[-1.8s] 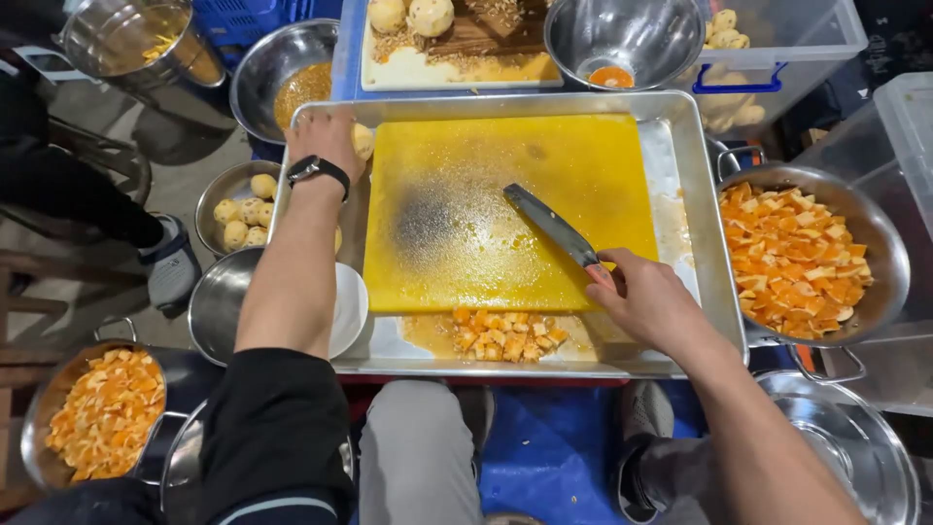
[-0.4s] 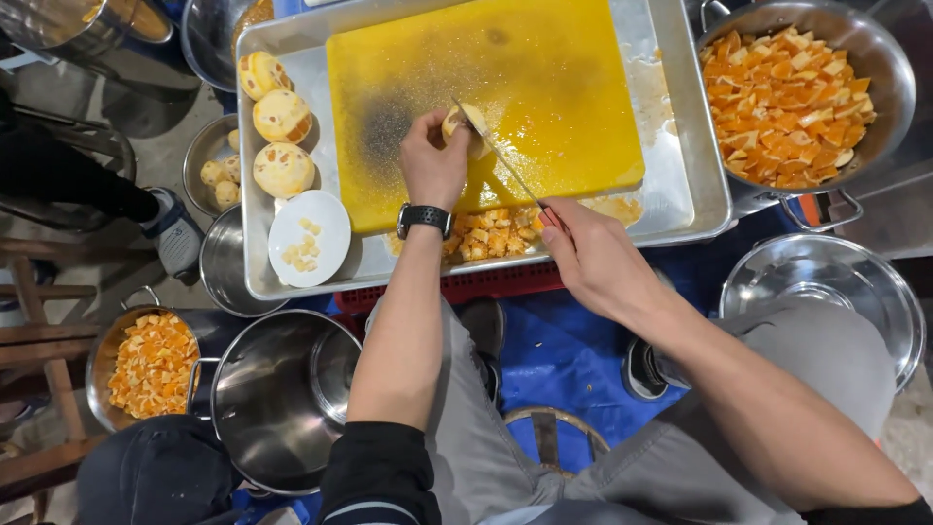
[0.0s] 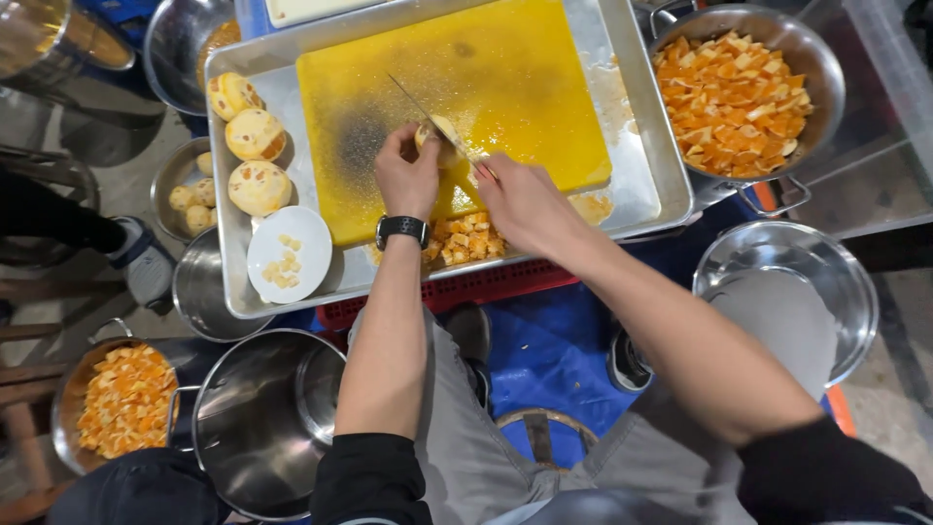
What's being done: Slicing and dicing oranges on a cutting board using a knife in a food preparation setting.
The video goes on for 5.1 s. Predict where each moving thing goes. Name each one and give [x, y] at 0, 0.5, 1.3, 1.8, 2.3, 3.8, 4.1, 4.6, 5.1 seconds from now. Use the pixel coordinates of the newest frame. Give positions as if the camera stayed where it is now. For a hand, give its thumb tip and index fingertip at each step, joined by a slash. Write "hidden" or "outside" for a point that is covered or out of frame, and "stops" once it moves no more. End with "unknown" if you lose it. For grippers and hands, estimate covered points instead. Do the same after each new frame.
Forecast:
knife with red handle: [445, 136] [465, 169] [456, 169] [469, 176] [442, 144] [462, 177] [445, 160] [430, 136] [455, 170]
right hand: [476, 179]/[479, 183] [478, 198]/[485, 206] [504, 230]/[498, 212] [507, 218]/[501, 206] [472, 186]/[478, 198] [498, 233]/[498, 237] [461, 191]/[460, 201] [455, 179]/[458, 192] [476, 200]/[478, 214]

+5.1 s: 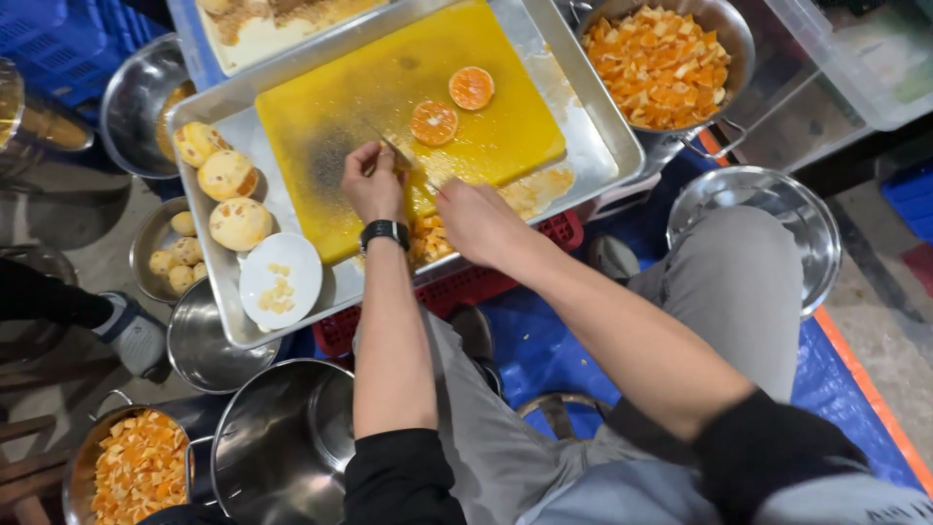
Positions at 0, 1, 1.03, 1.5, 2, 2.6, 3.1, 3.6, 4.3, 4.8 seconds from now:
knife with red handle: [415, 171] [489, 139] [491, 134] [529, 96] [539, 95] [540, 96] [551, 126] [545, 133] [503, 144] [503, 115]
peeled orange: [392, 157] [398, 164] [397, 165] [435, 172] [479, 98] stops
round orange slice: [433, 122] [433, 122] [433, 122] [433, 122] [433, 122] [436, 105] [255, 7] [222, 17] [236, 20] [236, 20]
round orange slice: hidden [421, 132] [413, 129] [413, 129] [398, 140] [433, 109] [254, 28] [216, 8] [224, 8] [224, 8]
left hand: [388, 147]/[377, 145] [397, 174]/[373, 152] [399, 178]/[372, 154] [444, 184]/[430, 158] [413, 175]/[398, 157] [456, 150]/[435, 102] [288, 48]/[285, 36] [255, 56]/[230, 59] [219, 145]/[164, 129] [244, 172]/[170, 146]
right hand: [440, 195]/[445, 210] [529, 180]/[528, 184] [529, 177]/[528, 181] [573, 143]/[567, 131] [581, 142]/[577, 132] [585, 140]/[584, 131] [599, 176]/[600, 156] [594, 184]/[590, 160] [556, 173]/[553, 174] [553, 148]/[548, 158]

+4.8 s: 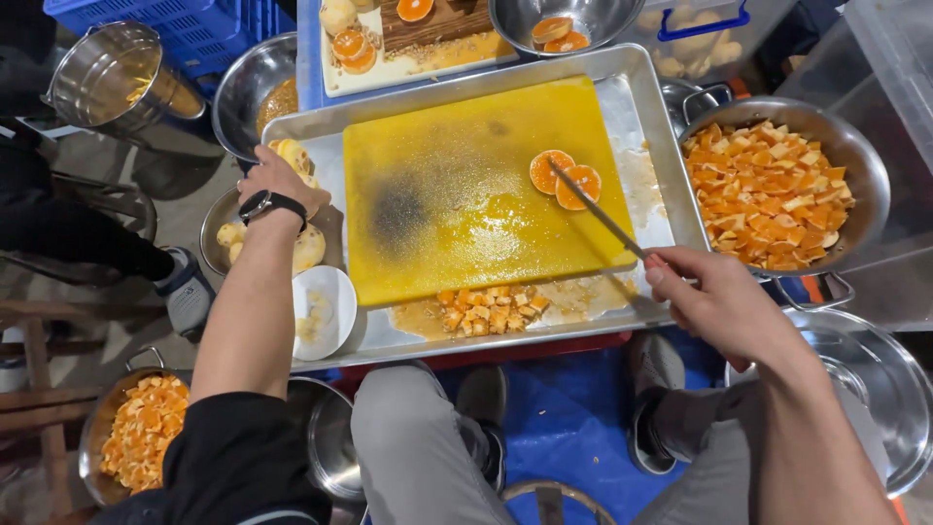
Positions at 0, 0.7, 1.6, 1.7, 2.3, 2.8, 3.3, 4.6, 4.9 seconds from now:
knife with red handle: [605, 222] [512, 295] [543, 280] [536, 282] [527, 289] [560, 255] [515, 248] [465, 201] [490, 234]
peeled orange: [303, 197] [374, 203] [493, 229] [477, 212] [521, 234] [390, 229] [451, 230] [469, 221] [467, 228]
left hand: [324, 198]/[265, 162] [376, 177]/[350, 179] [517, 215]/[495, 191] [506, 201]/[478, 175] [543, 232]/[517, 201] [408, 199]/[394, 190] [467, 205]/[446, 194] stops
right hand: [654, 275]/[643, 278] [562, 315]/[558, 315] [586, 316]/[575, 285] [584, 321]/[575, 289] [561, 315]/[573, 298] [613, 288]/[614, 282] [547, 302]/[548, 295] [499, 241]/[504, 258] [507, 264]/[515, 278]

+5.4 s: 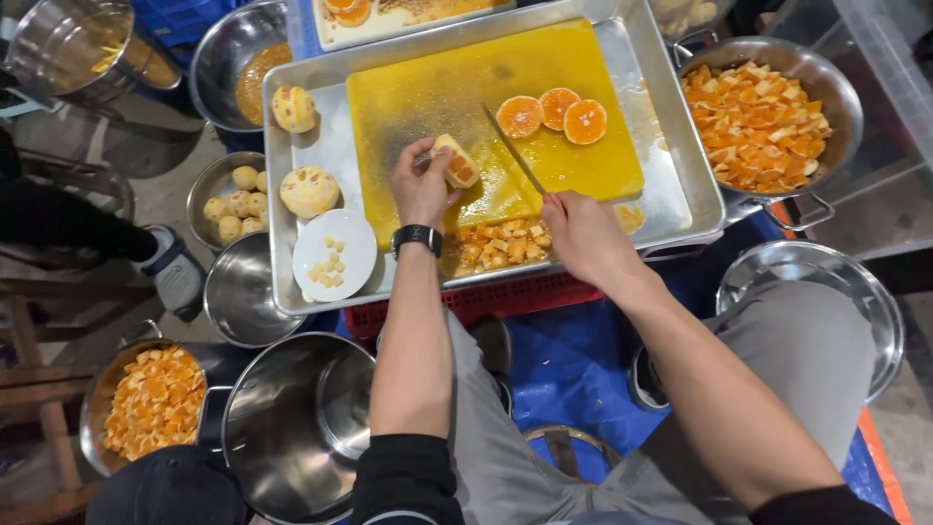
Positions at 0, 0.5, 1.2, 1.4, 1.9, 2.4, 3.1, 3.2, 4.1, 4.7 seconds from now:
knife with red handle: [522, 160] [488, 185] [458, 149] [463, 150] [501, 194] [489, 186] [455, 155] [474, 182] [498, 208] [612, 142]
peeled orange: [453, 162] [458, 159] [451, 160] [453, 158] [451, 161] [450, 162] [448, 161] [446, 158] [449, 169] [416, 167]
round orange slice: hidden hidden hidden hidden [471, 145] [495, 134] stops
round orange slice: hidden hidden hidden hidden hidden hidden hidden hidden [465, 159] [467, 137]
left hand: [448, 146]/[433, 140] [445, 149]/[436, 140] [440, 145]/[425, 148] [443, 147]/[427, 148] [440, 143]/[427, 147] [439, 151]/[430, 146] [437, 153]/[427, 147] [437, 152]/[425, 149] [437, 154]/[429, 151] [419, 167]/[397, 148]
right hand: [544, 205]/[549, 217] [517, 221]/[524, 239] [492, 191]/[499, 211] [498, 199]/[507, 217] [535, 235]/[544, 254] [518, 229]/[522, 242] [491, 194]/[490, 214] [503, 216]/[506, 239] [534, 251]/[544, 264] [651, 192]/[643, 194]

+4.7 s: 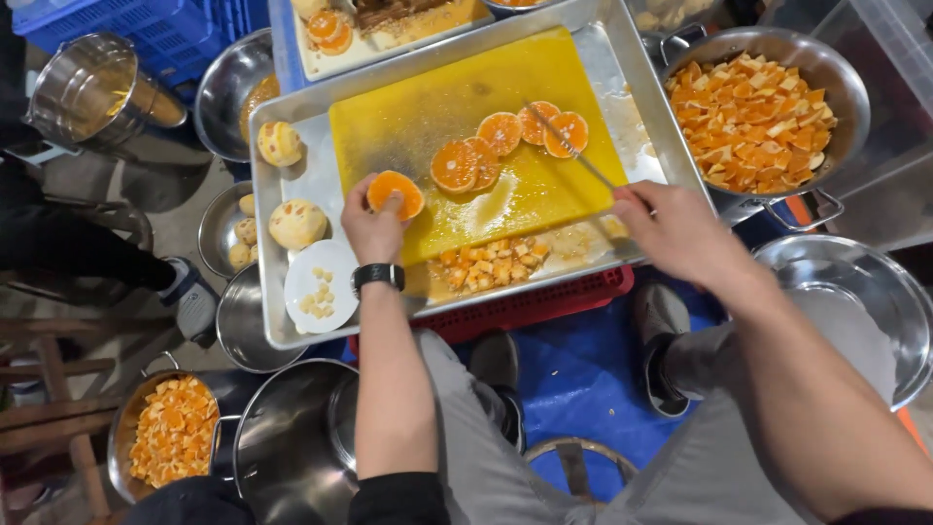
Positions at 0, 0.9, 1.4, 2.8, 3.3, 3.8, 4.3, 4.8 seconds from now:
knife with red handle: [580, 157] [637, 129] [593, 172] [575, 200] [573, 211] [573, 209] [571, 204] [578, 200]
peeled orange: [566, 134] [565, 123] [512, 178] [473, 213] [473, 207] [476, 211] stops
peeled orange: [394, 194] [508, 76] stops
left hand: [395, 195]/[373, 177] [553, 144]/[544, 105] [496, 192]/[485, 167] [479, 211]/[476, 184] [478, 205]/[476, 179] [477, 209]/[478, 185] stops
right hand: [623, 206]/[618, 206] [664, 182]/[668, 169] [654, 212]/[643, 192] [635, 214]/[638, 211] [630, 220]/[631, 216] [629, 213]/[632, 210] [632, 210]/[633, 208] [639, 206]/[639, 204]

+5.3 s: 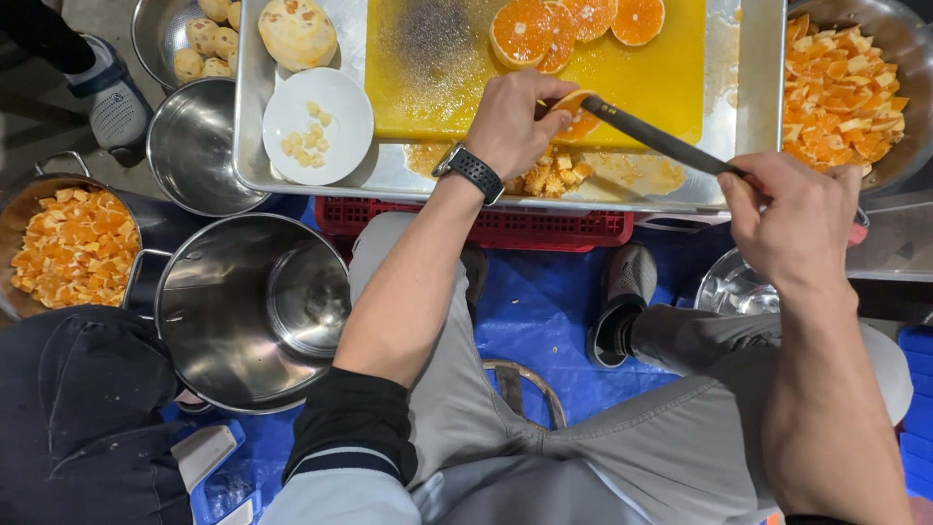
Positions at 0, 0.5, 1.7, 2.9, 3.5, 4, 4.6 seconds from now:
knife with red handle: [671, 146] [660, 158] [668, 99] [712, 100] [668, 163] [677, 120] [660, 122]
peeled orange: [573, 115] [575, 115] [499, 15] outside stops
orange end slice: [589, 15] [589, 15] [589, 15] [615, 30] [579, 96] outside outside
left hand: [565, 115]/[575, 94] [559, 115]/[571, 85] [491, 24]/outside [603, 34]/[600, 16] [565, 105]/[559, 87] outside [532, 77]/[526, 15]
right hand: [731, 179]/[733, 171] [731, 177]/[734, 179] [718, 137]/[724, 130] [770, 157]/[768, 146] [725, 192]/[727, 180] [731, 161]/[738, 154] [720, 164]/[722, 154]

